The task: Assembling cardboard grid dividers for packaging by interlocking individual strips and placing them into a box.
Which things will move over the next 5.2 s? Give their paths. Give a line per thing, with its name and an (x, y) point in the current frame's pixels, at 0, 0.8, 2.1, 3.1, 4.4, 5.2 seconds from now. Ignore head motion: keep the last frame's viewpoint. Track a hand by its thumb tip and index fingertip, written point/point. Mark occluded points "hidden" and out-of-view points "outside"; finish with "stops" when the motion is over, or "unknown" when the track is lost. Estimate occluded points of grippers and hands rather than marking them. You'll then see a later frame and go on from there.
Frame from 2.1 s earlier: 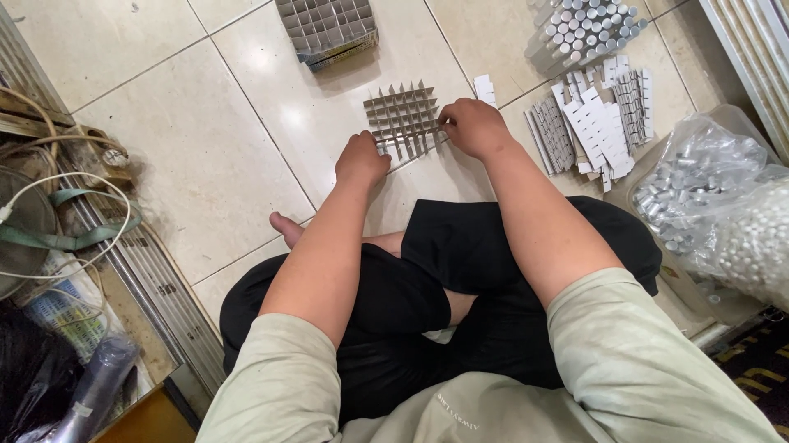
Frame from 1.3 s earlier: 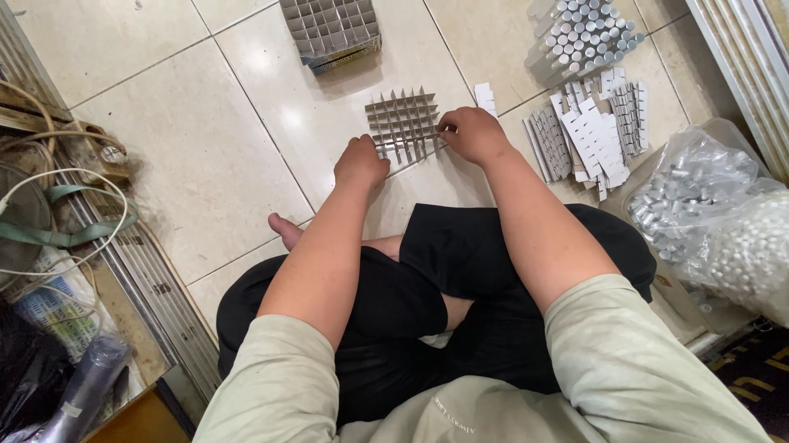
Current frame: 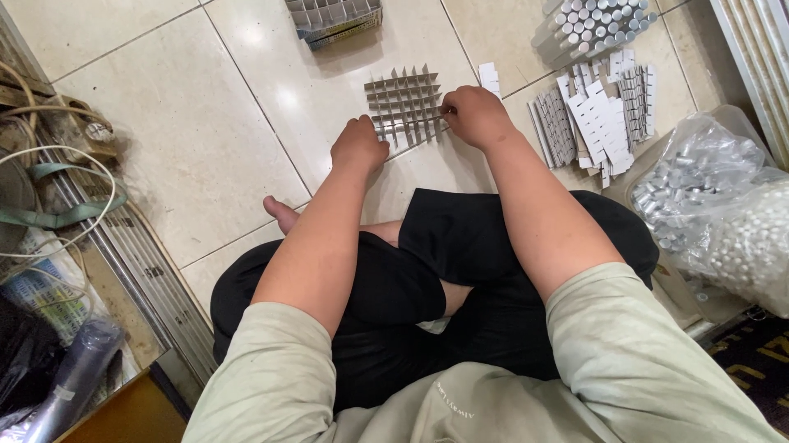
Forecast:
slotted cardboard strip: (489, 80) (489, 80) (489, 80) (489, 80) (489, 80) (489, 103)
left hand: (383, 146)/(367, 131) (383, 146)/(369, 133) (382, 130)/(370, 132) (387, 139)/(370, 137) (391, 139)/(370, 139) (379, 131)/(363, 128)
right hand: (450, 115)/(446, 113) (452, 115)/(447, 114) (444, 115)/(442, 117) (443, 114)/(442, 117) (455, 98)/(455, 104) (494, 127)/(508, 124)

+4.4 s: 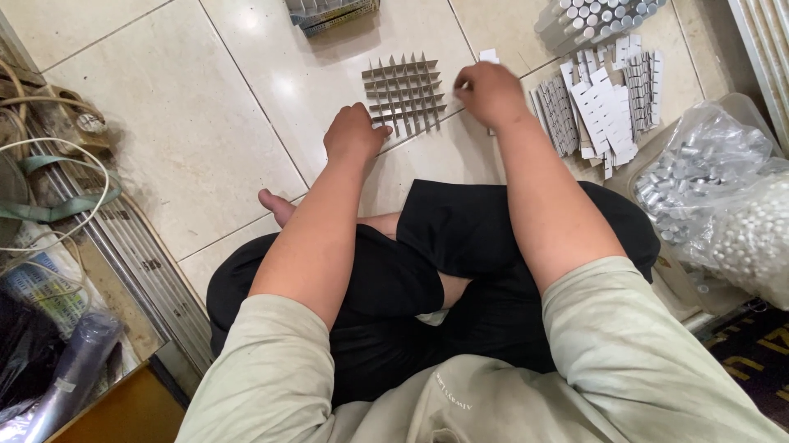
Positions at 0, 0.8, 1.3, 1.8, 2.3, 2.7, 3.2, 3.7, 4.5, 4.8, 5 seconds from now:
slotted cardboard strip: (488, 57) (490, 90) (481, 49) (413, 92) (415, 106) (407, 120) stops
left hand: (389, 128)/(367, 128) (376, 120)/(360, 117) (381, 102)/(364, 91) (388, 91)/(388, 90) (388, 107)/(383, 109) (386, 135)/(370, 135) (385, 138)/(368, 140) stops
right hand: (454, 85)/(455, 92) (495, 115)/(510, 112) (508, 63)/(494, 66) (447, 91)/(450, 93) (452, 98)/(451, 102) (449, 111)/(447, 112) (448, 114)/(444, 115) stops

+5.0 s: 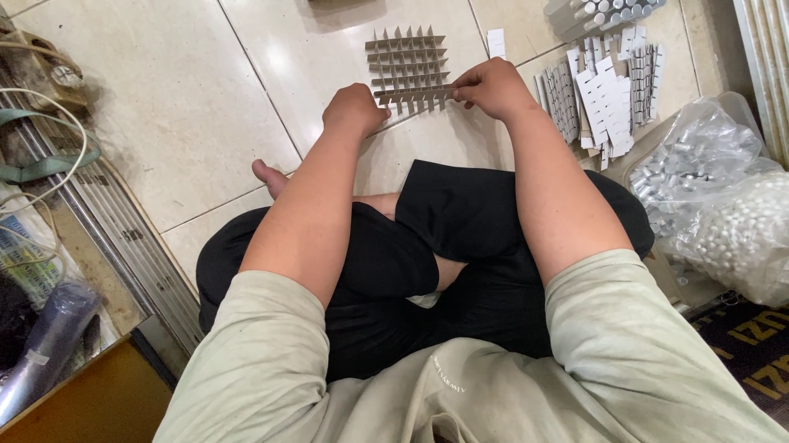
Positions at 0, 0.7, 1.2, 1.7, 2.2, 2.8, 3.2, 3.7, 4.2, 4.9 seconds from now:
right hand: (455, 95)/(451, 93) (457, 97)/(451, 94) (457, 98)/(452, 98) (456, 97)/(453, 95) (454, 99)/(450, 97) (452, 97)/(451, 90) (449, 99)/(450, 93) (447, 97)/(450, 91) (448, 97)/(449, 91) (461, 69)/(464, 73)

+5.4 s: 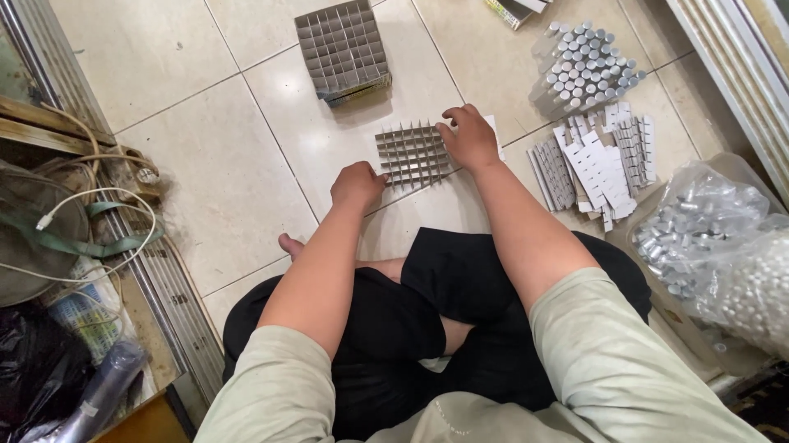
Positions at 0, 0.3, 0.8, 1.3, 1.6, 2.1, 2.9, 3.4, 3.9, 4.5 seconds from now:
cardboard grid divider: (412, 155) (407, 158) (406, 159) (412, 155) (410, 155) (411, 154) (411, 154) (411, 157) (407, 163) (401, 174)
left hand: (384, 178)/(374, 182) (394, 170)/(377, 142) (403, 179)/(395, 149) (396, 169)/(382, 136) (386, 165)/(376, 156) (384, 179)/(376, 181) (385, 184)/(380, 183) (383, 177)/(379, 181) (397, 175)/(394, 175) (395, 174)/(392, 170)
right hand: (440, 126)/(445, 118) (423, 133)/(428, 113) (408, 159)/(418, 129) (431, 135)/(438, 109) (437, 127)/(438, 115) (435, 121)/(436, 120) (435, 123)/(437, 126) (425, 126)/(432, 136) (410, 144)/(421, 157) (403, 172)/(405, 167)

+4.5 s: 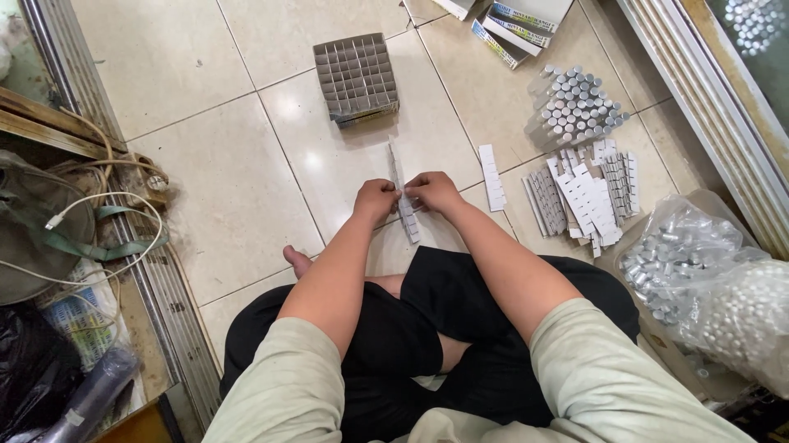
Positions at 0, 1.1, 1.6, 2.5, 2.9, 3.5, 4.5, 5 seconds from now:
cardboard grid divider: (403, 194) (410, 177) (428, 171) (404, 192) (388, 204) (392, 205) (392, 192) (445, 157)
left hand: (398, 194)/(394, 191) (403, 186)/(405, 179) (390, 188)/(392, 189) (358, 154)/(395, 169) (355, 146)/(392, 168) (367, 140)/(401, 171) (357, 137)/(410, 159) (384, 148)/(423, 188)
right hand: (406, 192)/(408, 188) (413, 180)/(417, 174) (434, 184)/(439, 186) (397, 189)/(399, 199) (378, 201)/(376, 212) (403, 205)/(377, 224) (402, 197)/(399, 198) (448, 161)/(447, 163)

